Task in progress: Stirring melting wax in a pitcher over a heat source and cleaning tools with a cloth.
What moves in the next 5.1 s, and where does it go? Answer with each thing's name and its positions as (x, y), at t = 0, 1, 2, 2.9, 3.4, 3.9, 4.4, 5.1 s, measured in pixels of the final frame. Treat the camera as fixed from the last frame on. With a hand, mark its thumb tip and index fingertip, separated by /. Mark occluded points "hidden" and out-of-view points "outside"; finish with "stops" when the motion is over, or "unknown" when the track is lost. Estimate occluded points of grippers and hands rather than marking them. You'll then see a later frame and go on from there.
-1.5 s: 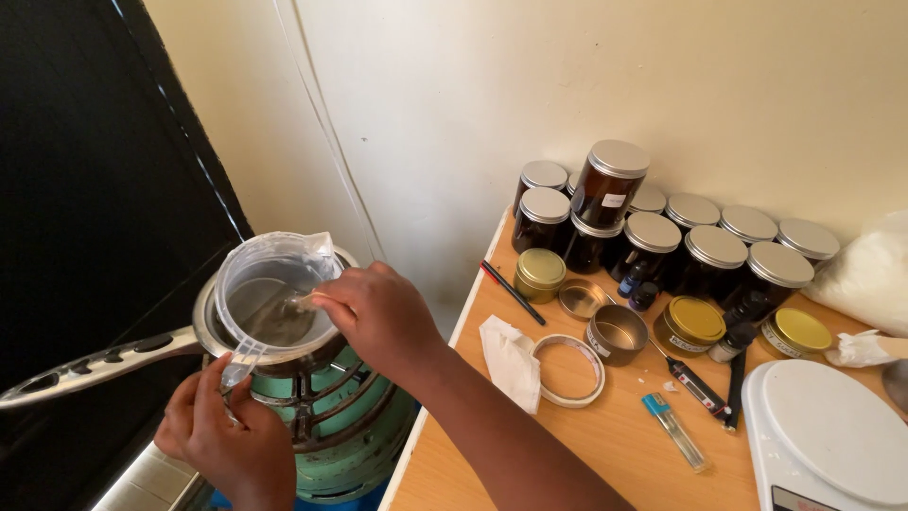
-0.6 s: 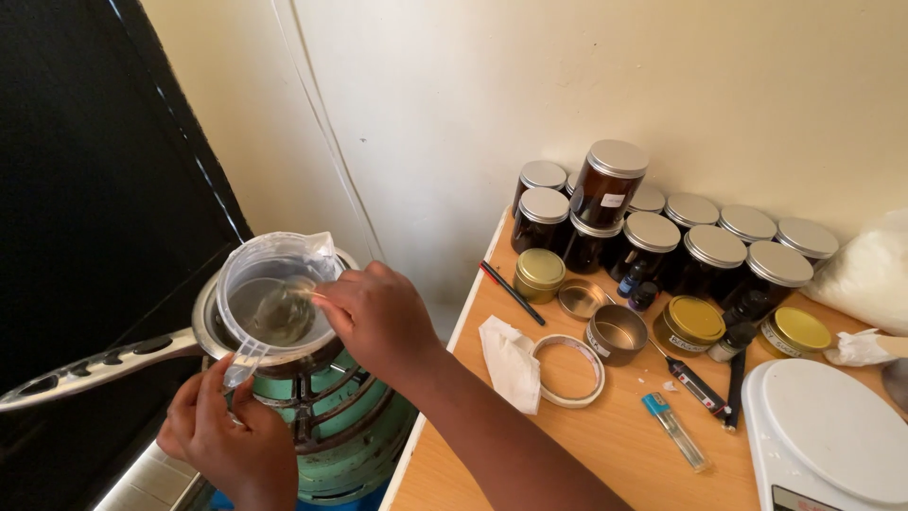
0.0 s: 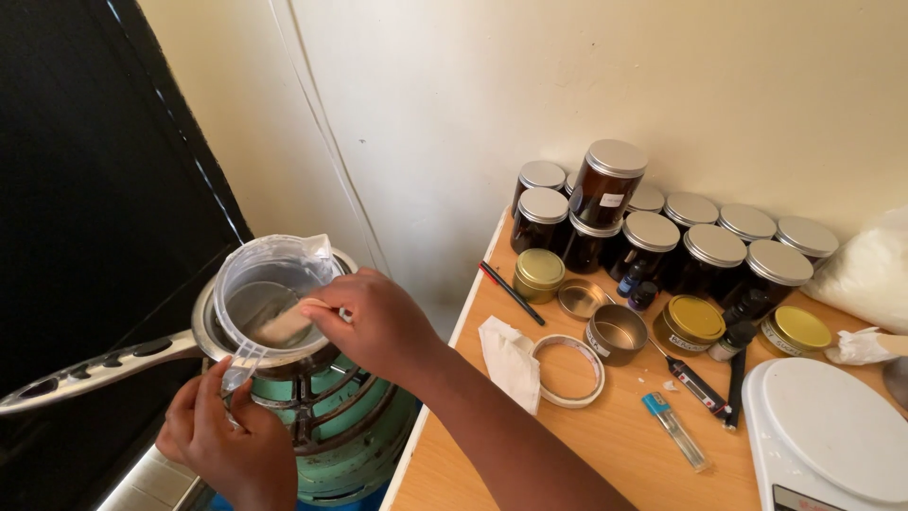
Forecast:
wooden stirring stick: (291, 321) (303, 311) (308, 312) (299, 284) (290, 326) (300, 308) (294, 300) (288, 313)
right hand: (309, 309)/(307, 317) (320, 301)/(315, 306) (326, 300)/(320, 296) (320, 298)/(312, 289) (306, 311)/(301, 315) (325, 299)/(320, 304) (309, 304)/(304, 298) (304, 308)/(301, 303)

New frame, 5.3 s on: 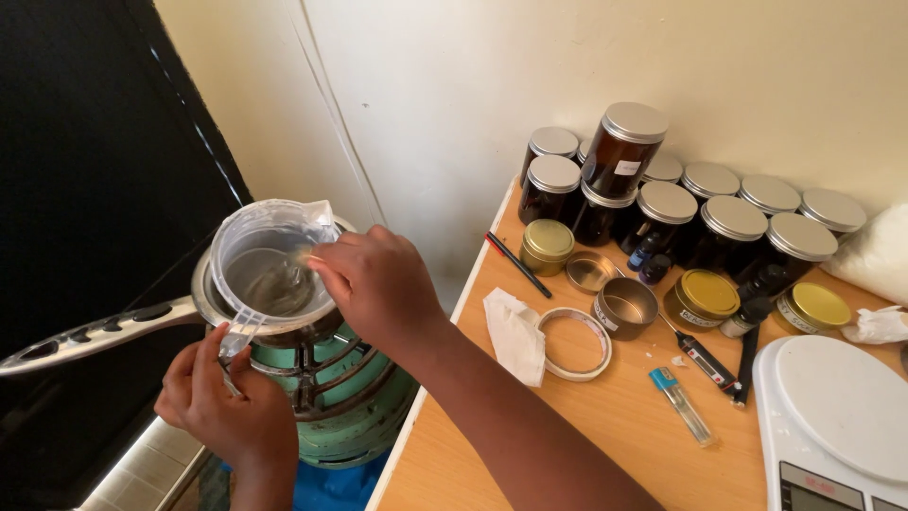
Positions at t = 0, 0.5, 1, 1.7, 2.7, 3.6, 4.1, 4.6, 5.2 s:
wooden stirring stick: (304, 261) (282, 286) (304, 272) (297, 292) (316, 295) (337, 270) (332, 265) (401, 214) (352, 251)
right hand: (318, 263)/(313, 259) (292, 286)/(287, 272) (314, 272)/(306, 273) (306, 279)/(300, 273) (370, 259)/(355, 253) (372, 245)/(362, 240) (385, 243)/(369, 238) (448, 187)/(436, 186) (369, 232)/(373, 243)

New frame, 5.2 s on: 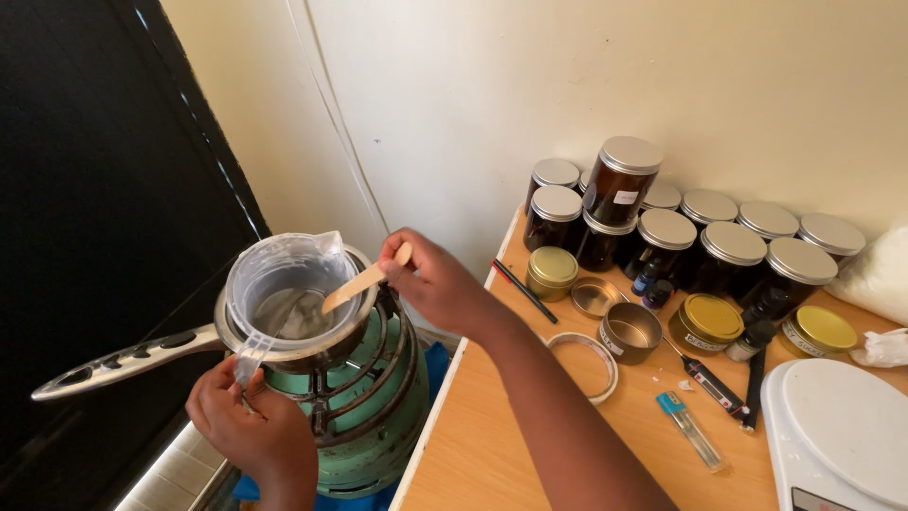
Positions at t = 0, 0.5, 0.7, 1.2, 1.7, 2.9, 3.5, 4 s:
wooden stirring stick: (365, 280) (341, 274) (320, 311) (318, 298) (310, 295) (364, 275) (346, 316) (358, 321)
right hand: (381, 262)/(384, 272) (366, 252)/(347, 248) (336, 292)/(316, 283) (343, 298)/(331, 287) (334, 295)/(316, 280) (426, 319)/(455, 350) (414, 358)/(436, 381) (418, 363)/(428, 379)

